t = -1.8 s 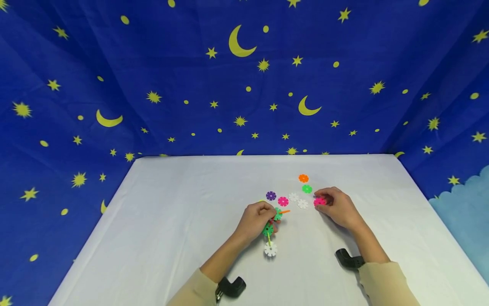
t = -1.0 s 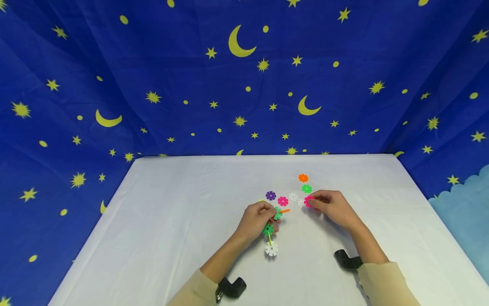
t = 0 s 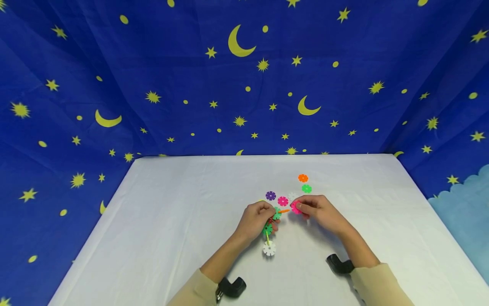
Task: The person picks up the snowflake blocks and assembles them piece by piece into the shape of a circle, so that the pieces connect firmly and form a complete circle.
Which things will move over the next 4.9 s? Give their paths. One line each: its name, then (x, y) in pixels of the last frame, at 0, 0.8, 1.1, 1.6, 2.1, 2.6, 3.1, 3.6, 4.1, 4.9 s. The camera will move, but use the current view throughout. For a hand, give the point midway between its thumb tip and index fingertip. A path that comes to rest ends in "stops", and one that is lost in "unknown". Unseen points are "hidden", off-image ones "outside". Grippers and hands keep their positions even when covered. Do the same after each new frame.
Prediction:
chain of interlocked snowflake blocks: (268, 229) (269, 229) (268, 229) (265, 227) (264, 227) (265, 229) (264, 239) stops
pink snowflake block: (296, 207) (292, 209) (291, 210) (288, 209) (283, 210) (282, 210) (280, 211) (277, 209) stops
left hand: (275, 212) (275, 212) (275, 212) (272, 210) (268, 209) (271, 207) (275, 208) (273, 203) stops
right hand: (293, 206) (290, 208) (288, 209) (285, 208) (280, 207) (281, 205) (280, 206) (283, 202) (282, 197) (284, 202)

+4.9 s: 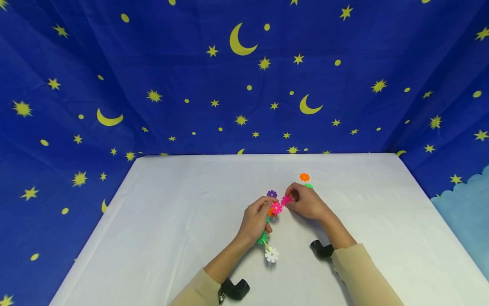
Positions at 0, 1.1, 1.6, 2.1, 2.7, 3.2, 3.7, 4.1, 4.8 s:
pink snowflake block: (277, 207) (276, 209) (276, 210) (276, 211) (275, 211) (272, 206) (271, 207) (268, 205) (264, 204)
pink snowflake block: (287, 200) (286, 208) (284, 209) (280, 210) (280, 209) (280, 209) (280, 208) (278, 206) (274, 204)
right hand: (285, 201) (284, 211) (283, 211) (281, 215) (279, 215) (281, 210) (285, 204) (289, 201) (275, 193)

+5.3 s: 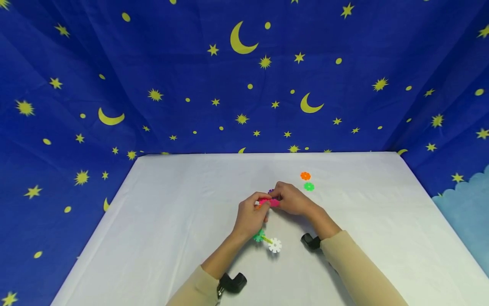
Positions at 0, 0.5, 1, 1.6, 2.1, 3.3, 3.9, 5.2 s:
yellow snowflake block: hidden (276, 197) (286, 197) (287, 200) (288, 199) (287, 206) stops
right hand: (267, 204) (277, 198) (285, 197) (286, 198) (287, 197) (286, 204) stops

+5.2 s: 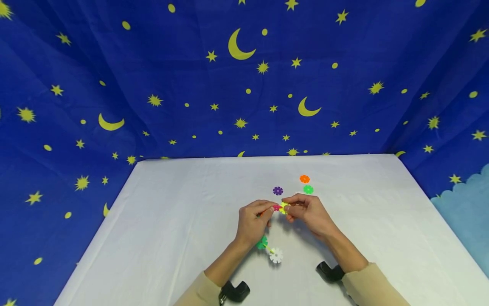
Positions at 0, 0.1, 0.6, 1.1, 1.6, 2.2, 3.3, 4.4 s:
purple snowflake block: (278, 190) (278, 190) (278, 190) (278, 190) (278, 190) (277, 190) (280, 193) (287, 205)
right hand: (284, 206) (283, 205) (284, 203) (283, 204) (285, 196) (277, 188) (283, 194) (286, 207)

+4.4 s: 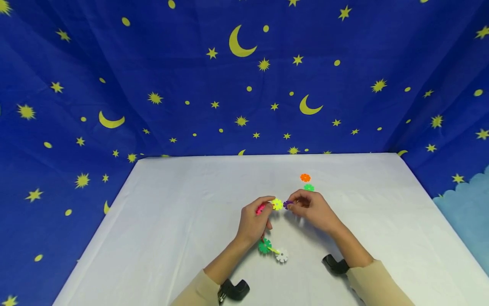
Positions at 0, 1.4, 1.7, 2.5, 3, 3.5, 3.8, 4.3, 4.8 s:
right hand: (286, 206) (283, 208) (283, 208) (282, 210) (287, 206) (300, 195) (303, 201) (304, 206) (301, 206)

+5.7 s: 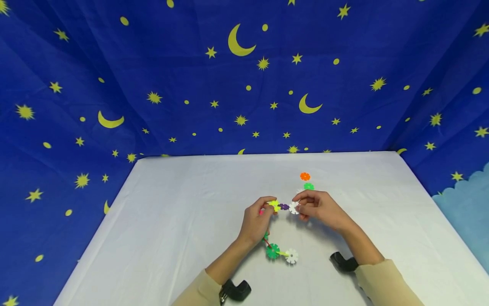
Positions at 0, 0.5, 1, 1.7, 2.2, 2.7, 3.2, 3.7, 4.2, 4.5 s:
right hand: (293, 205) (292, 207) (291, 207) (291, 202) (298, 193) (301, 190) (299, 192) (302, 194) (304, 198) (303, 204)

